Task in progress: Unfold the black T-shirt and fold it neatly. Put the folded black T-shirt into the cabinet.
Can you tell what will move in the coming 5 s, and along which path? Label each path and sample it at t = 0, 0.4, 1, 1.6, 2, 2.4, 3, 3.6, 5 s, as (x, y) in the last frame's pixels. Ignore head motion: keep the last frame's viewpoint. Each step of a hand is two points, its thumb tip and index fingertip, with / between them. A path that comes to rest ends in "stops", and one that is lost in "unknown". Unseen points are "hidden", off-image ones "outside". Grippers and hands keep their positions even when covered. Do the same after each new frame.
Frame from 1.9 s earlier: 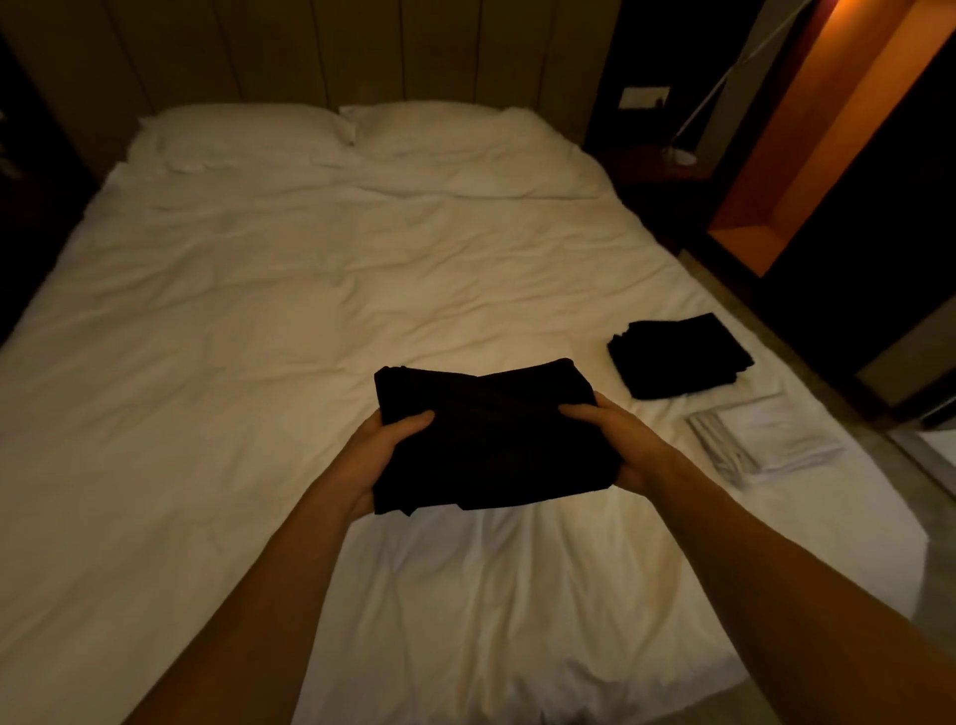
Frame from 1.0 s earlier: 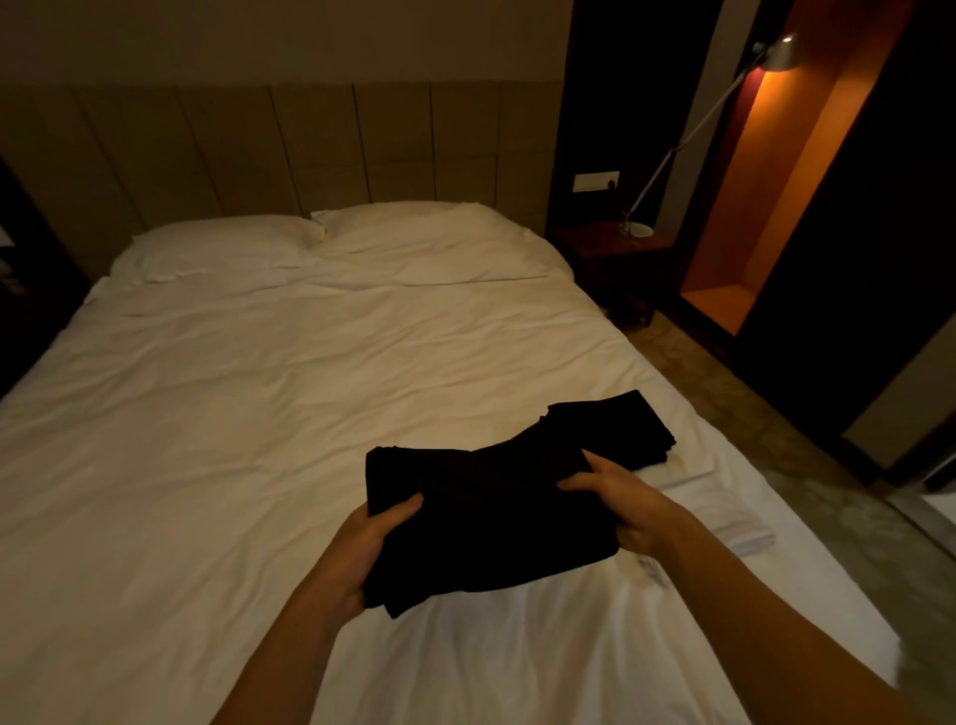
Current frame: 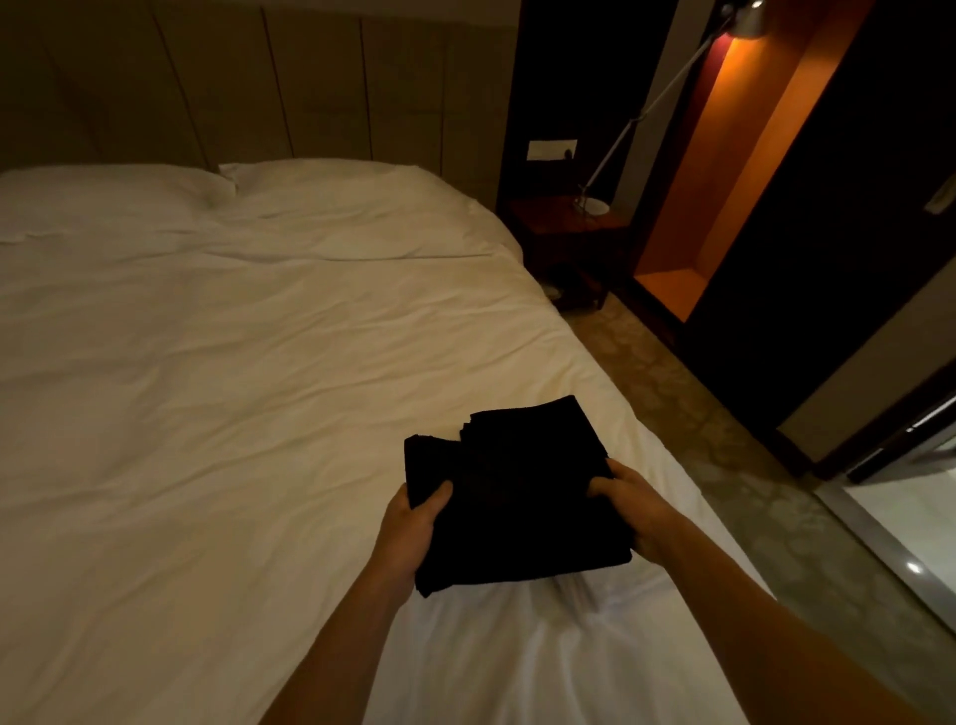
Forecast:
black T-shirt: (515, 516) (572, 443) (542, 431) (539, 431) (539, 437) (536, 440) (531, 445) (529, 440) (933, 477)
left hand: (454, 483)/(449, 474) (525, 424)/(514, 423) (499, 422)/(489, 422) (491, 431)/(464, 409) (516, 434)/(489, 419) (517, 435)/(484, 418) (507, 434)/(483, 446) (492, 430)/(502, 445) (899, 449)/(865, 454)
right hand: (588, 492)/(573, 470) (617, 415)/(611, 411) (581, 414)/(577, 408) (578, 419)/(585, 402) (561, 423)/(566, 407) (555, 426)/(562, 411) (564, 422)/(558, 433) (564, 421)/(555, 435) outside

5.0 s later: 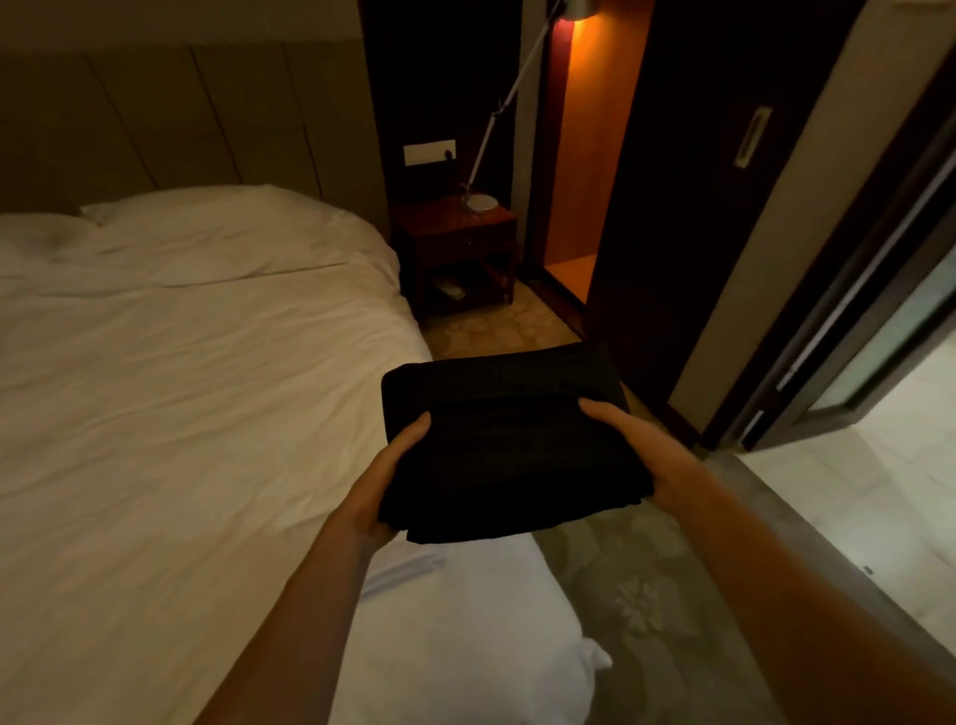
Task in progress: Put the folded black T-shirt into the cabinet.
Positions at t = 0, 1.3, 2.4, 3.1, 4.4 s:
black T-shirt: (511, 442) (639, 253) (556, 191) (562, 185) (591, 257)
left hand: (439, 417)/(455, 425) (608, 228)/(606, 254) (530, 178)/(536, 188) (546, 158)/(542, 183) (584, 239)/(588, 247)
right hand: (577, 406)/(576, 423) (683, 241)/(670, 259) (585, 184)/(584, 199) (586, 186)/(587, 202) (604, 255)/(607, 274)

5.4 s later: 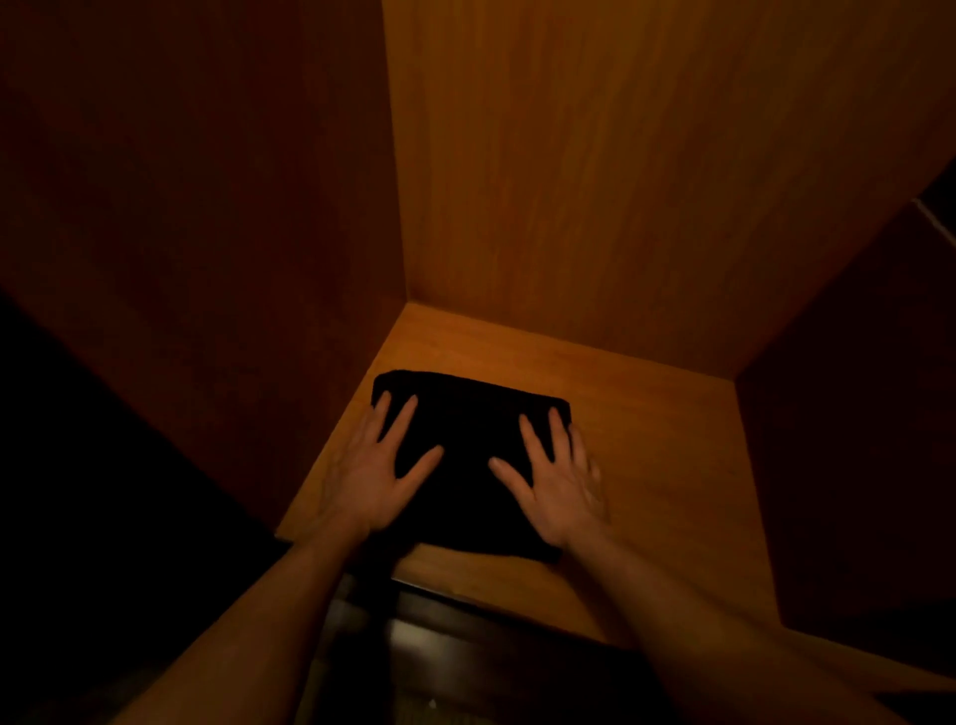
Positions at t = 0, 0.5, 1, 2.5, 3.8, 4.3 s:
black T-shirt: (469, 460) (450, 466) (458, 493) (454, 261) (484, 245) (497, 289)
left hand: (436, 451)/(412, 394) (467, 491)/(477, 450) (348, 474)/(291, 489) (389, 336)/(372, 365) (463, 352)/(471, 364) (467, 432)/(478, 442)
right hand: (497, 459)/(524, 413) (484, 475)/(490, 449) (552, 457)/(558, 510) (499, 356)/(517, 374) (538, 371)/(534, 370) (499, 452)/(487, 464)

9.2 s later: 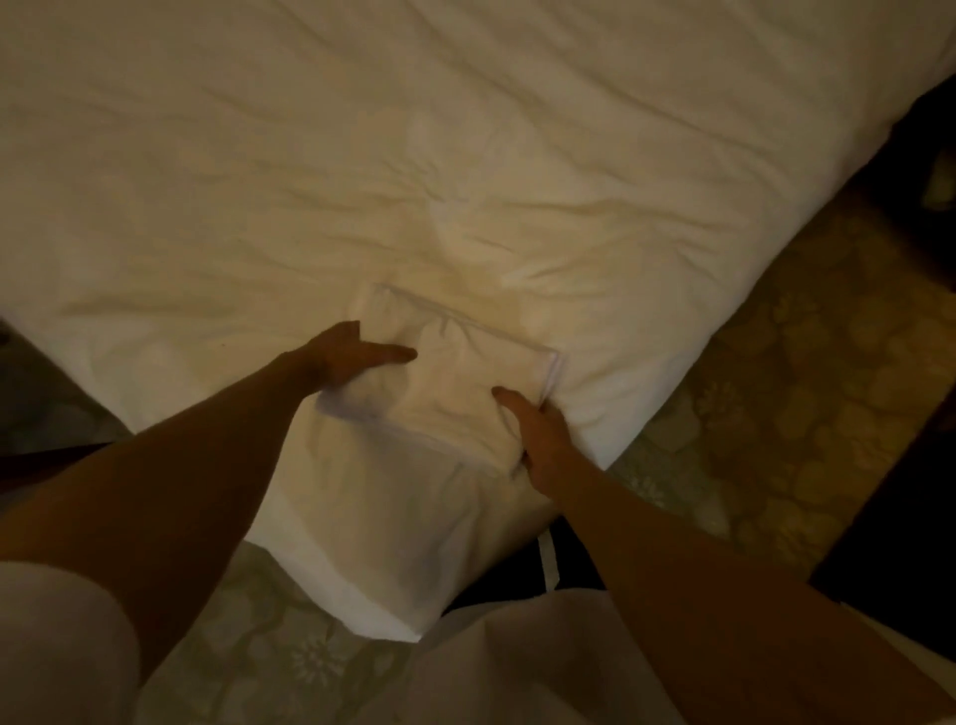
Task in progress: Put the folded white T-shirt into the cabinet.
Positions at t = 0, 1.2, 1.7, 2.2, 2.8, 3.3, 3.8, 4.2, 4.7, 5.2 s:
folded white T-shirt: (445, 378) outside outside outside outside outside outside outside outside outside
left hand: (418, 355)/(391, 344) outside outside outside outside outside outside outside outside outside
right hand: (487, 382)/(505, 388) outside outside outside outside outside outside outside outside outside

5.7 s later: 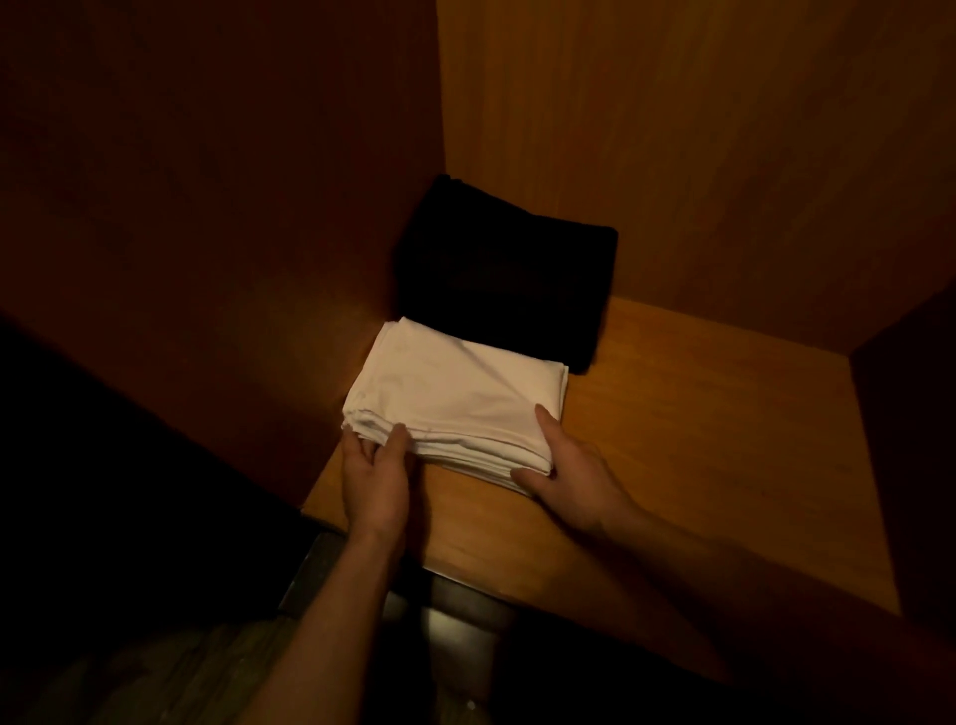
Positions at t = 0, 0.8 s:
left hand: (408, 424)/(371, 412) (416, 460)/(425, 465)

